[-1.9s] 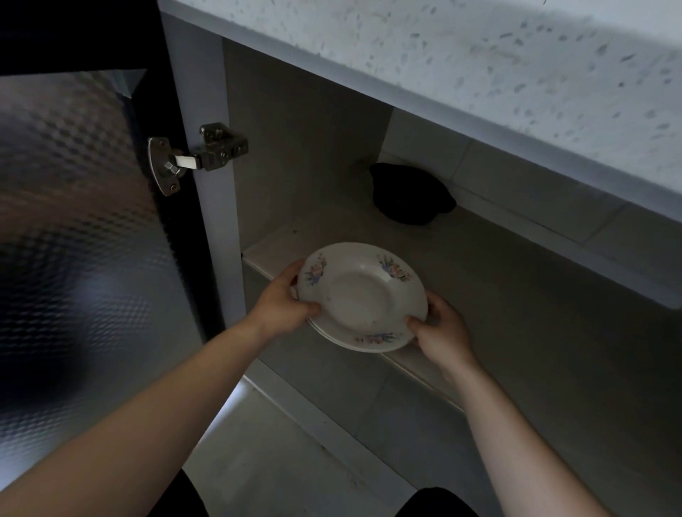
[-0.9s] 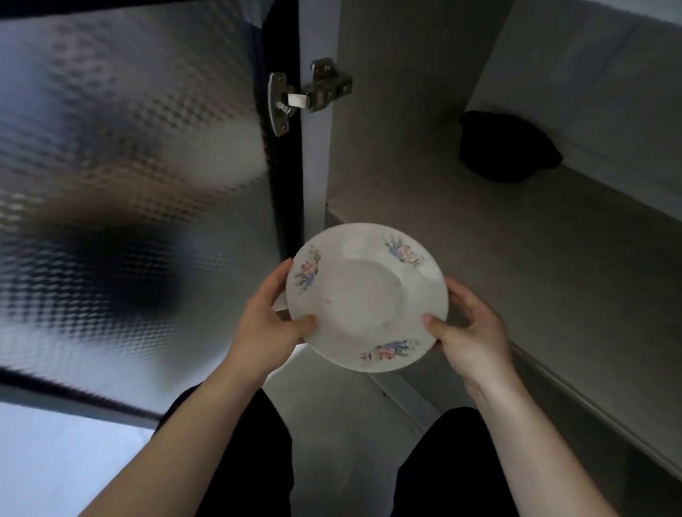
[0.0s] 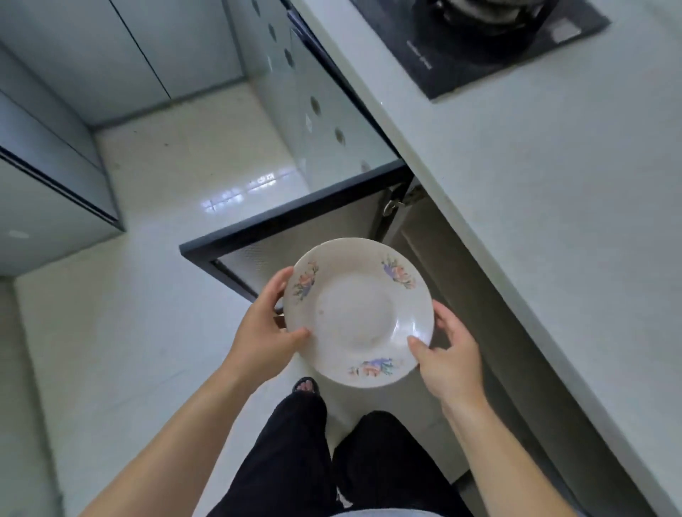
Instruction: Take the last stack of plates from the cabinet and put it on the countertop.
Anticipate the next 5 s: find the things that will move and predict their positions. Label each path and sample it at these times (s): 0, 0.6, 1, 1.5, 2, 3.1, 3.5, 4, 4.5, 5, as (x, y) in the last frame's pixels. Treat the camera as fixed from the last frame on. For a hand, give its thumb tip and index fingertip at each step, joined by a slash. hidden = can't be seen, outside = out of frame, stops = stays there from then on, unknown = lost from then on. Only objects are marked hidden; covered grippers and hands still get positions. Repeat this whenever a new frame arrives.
stack of white floral plates: (358, 311) (603, 267) outside (231, 237) hidden outside outside outside outside outside
left hand: (308, 331)/(303, 268) (438, 303)/(445, 114) outside unknown
right hand: (410, 336)/(425, 297) outside unknown

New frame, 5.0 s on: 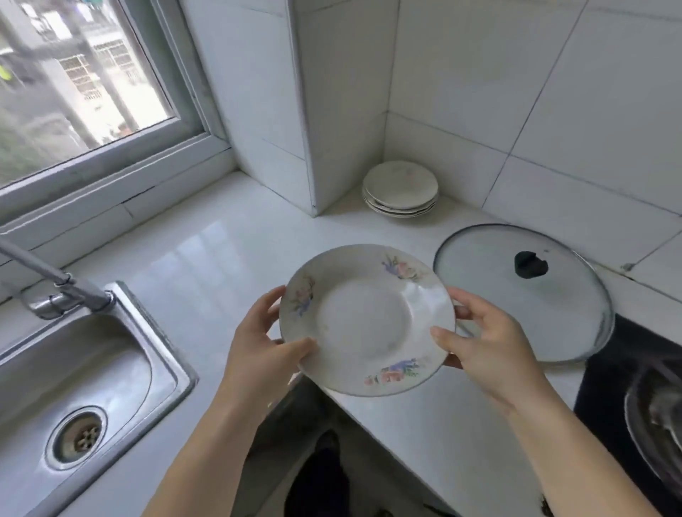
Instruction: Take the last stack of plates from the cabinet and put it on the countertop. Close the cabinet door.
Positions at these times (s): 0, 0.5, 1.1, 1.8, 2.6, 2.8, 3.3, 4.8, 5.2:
stack of white floral plates: (367, 319) (403, 234) (390, 210) (400, 217) (401, 214) (400, 209) (403, 206) (400, 202) (409, 192)
left hand: (311, 340)/(292, 281) (358, 209)/(357, 176) (360, 183)/(352, 166) (369, 184)/(364, 165) (371, 182)/(364, 165) (369, 181)/(361, 166) (370, 181)/(363, 167) (371, 172)/(366, 159) (396, 174)/(397, 158)
right hand: (431, 327)/(434, 285) (446, 215)/(449, 187) (423, 181)/(424, 161) (425, 194)/(432, 182) (424, 194)/(438, 184) (413, 188)/(420, 177) (400, 204)/(402, 202) (429, 188)/(437, 179) (435, 198)/(448, 189)

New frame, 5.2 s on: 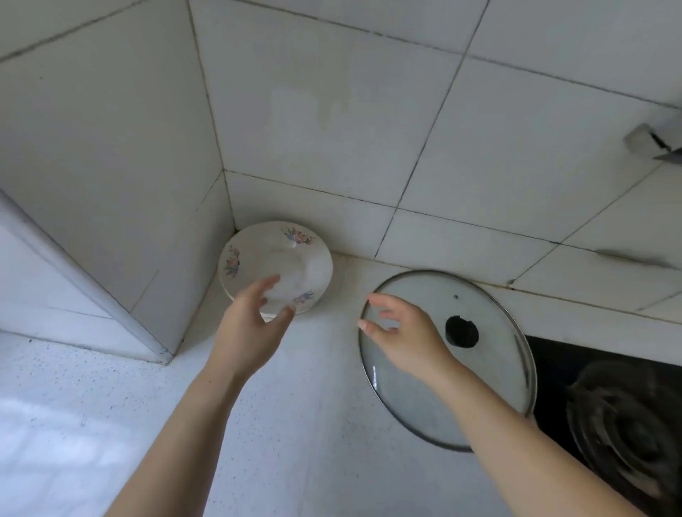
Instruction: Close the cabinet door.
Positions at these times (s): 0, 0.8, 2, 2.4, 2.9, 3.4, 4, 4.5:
left hand: (292, 303)/(280, 270) outside outside outside outside outside outside outside
right hand: (359, 320)/(364, 293) outside unknown

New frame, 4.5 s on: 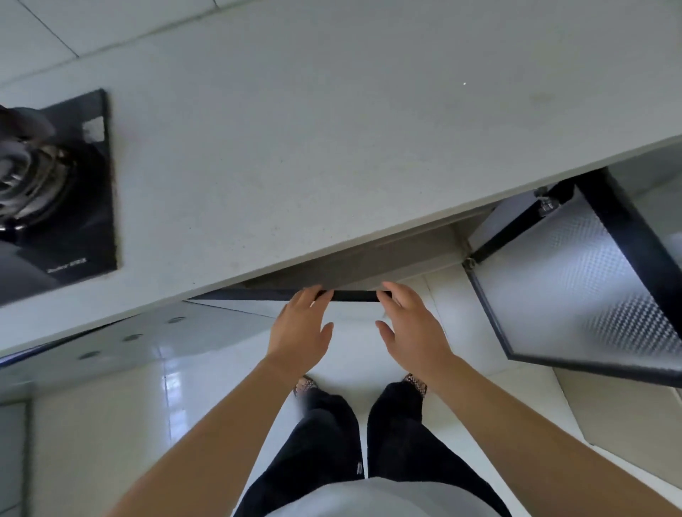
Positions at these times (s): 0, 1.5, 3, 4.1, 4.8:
black-framed glass cabinet door: (286, 302) (318, 278) stops
black-framed glass cabinet door: (581, 282) (581, 282) (540, 284) (491, 256) (478, 246)
left hand: (331, 316)/(330, 283) (542, 280)/(560, 255) outside (540, 328)/(535, 288) (446, 275)/(451, 256)
right hand: (378, 319)/(378, 289) (624, 325)/(660, 302) outside (664, 354)/(654, 327) (508, 254)/(493, 229)

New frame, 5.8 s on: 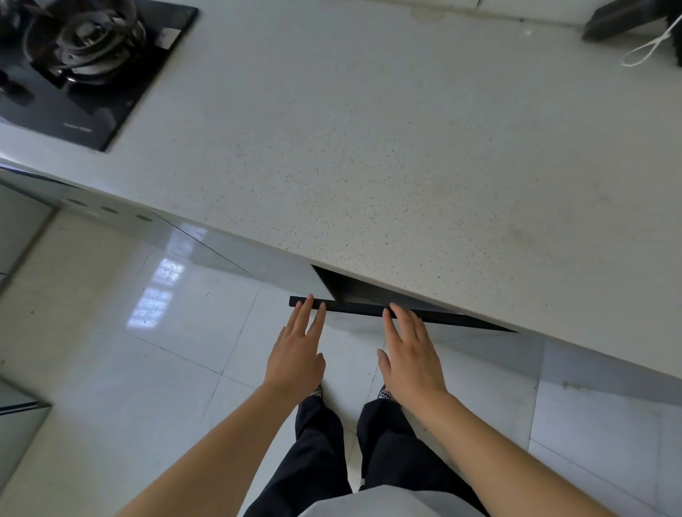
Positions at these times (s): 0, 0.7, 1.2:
black-framed glass cabinet door: (403, 320) (380, 307) (364, 349)
left hand: (318, 346)/(319, 296) (301, 316)/(323, 279) (287, 314)/(308, 274)
right hand: (382, 357)/(392, 315) (378, 337)/(395, 300) (368, 348)/(393, 306)

